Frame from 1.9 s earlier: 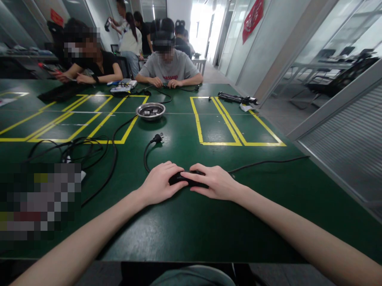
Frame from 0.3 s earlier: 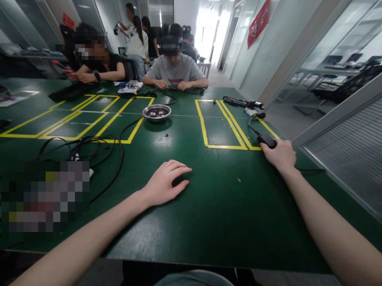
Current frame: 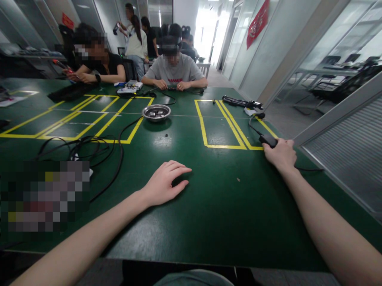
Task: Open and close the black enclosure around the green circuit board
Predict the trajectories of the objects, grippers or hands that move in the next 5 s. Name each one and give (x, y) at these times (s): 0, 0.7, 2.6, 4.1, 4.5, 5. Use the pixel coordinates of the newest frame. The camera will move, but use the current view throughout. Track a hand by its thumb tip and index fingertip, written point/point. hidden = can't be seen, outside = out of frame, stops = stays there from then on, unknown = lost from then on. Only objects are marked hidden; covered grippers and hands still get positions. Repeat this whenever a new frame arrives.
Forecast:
black enclosure lid: hidden (272, 142) (265, 142) (191, 168) stops
black enclosure base: hidden (263, 148) (251, 145) (196, 203) (197, 199) (195, 197)
green circuit board with power cord: hidden (263, 143) (260, 143) (196, 182) stops
left hand: (186, 182)/(192, 173) (187, 184)/(193, 177) (188, 186)/(193, 182) (190, 196)/(189, 177) (183, 180)/(182, 180) (183, 184)/(183, 182)

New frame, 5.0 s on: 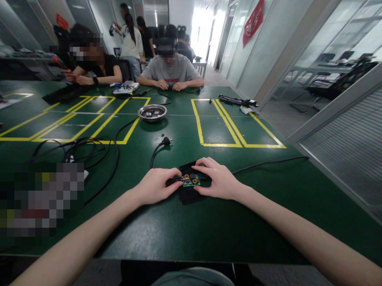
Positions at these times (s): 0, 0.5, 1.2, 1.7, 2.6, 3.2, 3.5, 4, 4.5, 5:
black enclosure base: (191, 196) (190, 194) (189, 191) (190, 192) (190, 192) (189, 185) (188, 184) (189, 182) stops
green circuit board with power cord: (191, 180) (189, 178) (189, 176) (188, 173) (190, 188) (188, 181) (188, 179) stops
left hand: (180, 184)/(180, 182) (178, 180)/(181, 177) (178, 176)/(180, 173) (178, 175)/(180, 172) (173, 189)/(172, 192) (173, 183)/(172, 186) (173, 181)/(172, 185) (173, 180)/(173, 182) stops
right hand: (195, 188)/(189, 172) (193, 194)/(187, 167) (188, 187)/(186, 163) (202, 174)/(203, 175) (207, 186)/(210, 188) (204, 180)/(206, 182) (203, 177)/(205, 179) (203, 174)/(202, 175) (202, 177)/(199, 177) (200, 174)/(203, 180)

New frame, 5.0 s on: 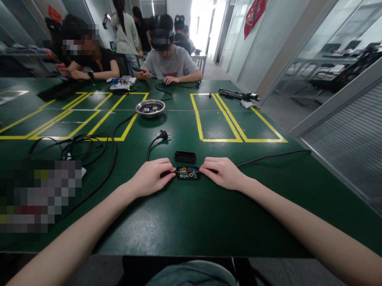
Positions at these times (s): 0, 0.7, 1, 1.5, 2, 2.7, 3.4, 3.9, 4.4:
black enclosure lid: (186, 156) (186, 156) (186, 156) (186, 158) (186, 162) (187, 163) (189, 170) (188, 174) (191, 177)
black enclosure base: (188, 176) (188, 175) (188, 175) (188, 176) (188, 176) (188, 176) (189, 177) (189, 181) (191, 183)
left hand: (174, 174)/(173, 177) (174, 173)/(172, 176) (174, 166)/(171, 174) (176, 163)/(177, 158) (177, 165)/(179, 159) (175, 168)/(180, 162) (180, 179)/(179, 171) (184, 182)/(187, 172) (187, 183)/(184, 178)
right hand: (200, 170)/(202, 176) (196, 170)/(202, 175) (196, 168)/(199, 171) (196, 162)/(195, 156) (196, 164)/(193, 157) (197, 162)/(195, 160) (198, 180)/(188, 170) (195, 183)/(186, 171) (191, 185)/(188, 178)

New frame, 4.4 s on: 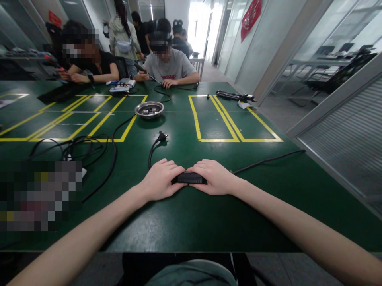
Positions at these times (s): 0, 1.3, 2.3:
left hand: (186, 183)/(183, 177) (188, 178)/(187, 171) (188, 182)/(187, 173)
right hand: (190, 184)/(187, 177) (195, 180)/(186, 168) (190, 180)/(188, 173)

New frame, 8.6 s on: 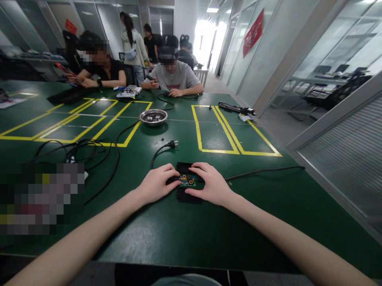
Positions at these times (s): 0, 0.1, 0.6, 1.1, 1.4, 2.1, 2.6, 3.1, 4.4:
black enclosure base: (189, 198) (189, 197) (192, 197) (187, 198) (187, 194) (185, 192) (186, 191) stops
left hand: (179, 182)/(180, 179) (179, 180)/(180, 177) (178, 180)/(180, 177) (178, 180)/(181, 179) (178, 178)/(181, 176) (176, 178)/(179, 175) (176, 177)/(180, 174) (175, 177)/(178, 176) (173, 186)/(170, 190)
right hand: (186, 192)/(186, 172) (185, 192)/(186, 169) (187, 196)/(185, 168) (190, 190)/(186, 166) (190, 187)/(186, 166) (193, 190)/(191, 176) (195, 185)/(193, 174) (203, 179)/(204, 181) (199, 183)/(202, 188)

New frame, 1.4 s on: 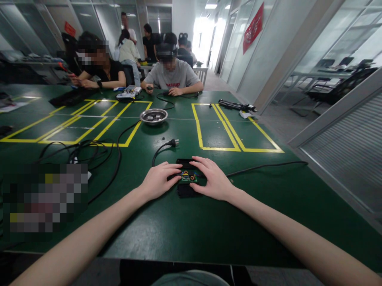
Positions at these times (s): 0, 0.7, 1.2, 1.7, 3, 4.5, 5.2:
black enclosure lid: (186, 163) (186, 163) (186, 163) (187, 163) (187, 163) (186, 163) (188, 171)
green circuit board with power cord: (189, 176) (188, 176) (188, 175) (188, 174) (189, 184) stops
left hand: (180, 177)/(183, 175) (178, 176)/(181, 173) (178, 176)/(182, 172) (176, 175)/(179, 174) (175, 184)/(172, 189) (172, 171)/(177, 165) (176, 173)/(177, 175)
right hand: (192, 185)/(187, 165) (195, 188)/(193, 174) (197, 183)/(195, 172) (204, 177)/(206, 178) (201, 180)/(203, 186) (200, 171)/(196, 168) (198, 176)/(194, 168)

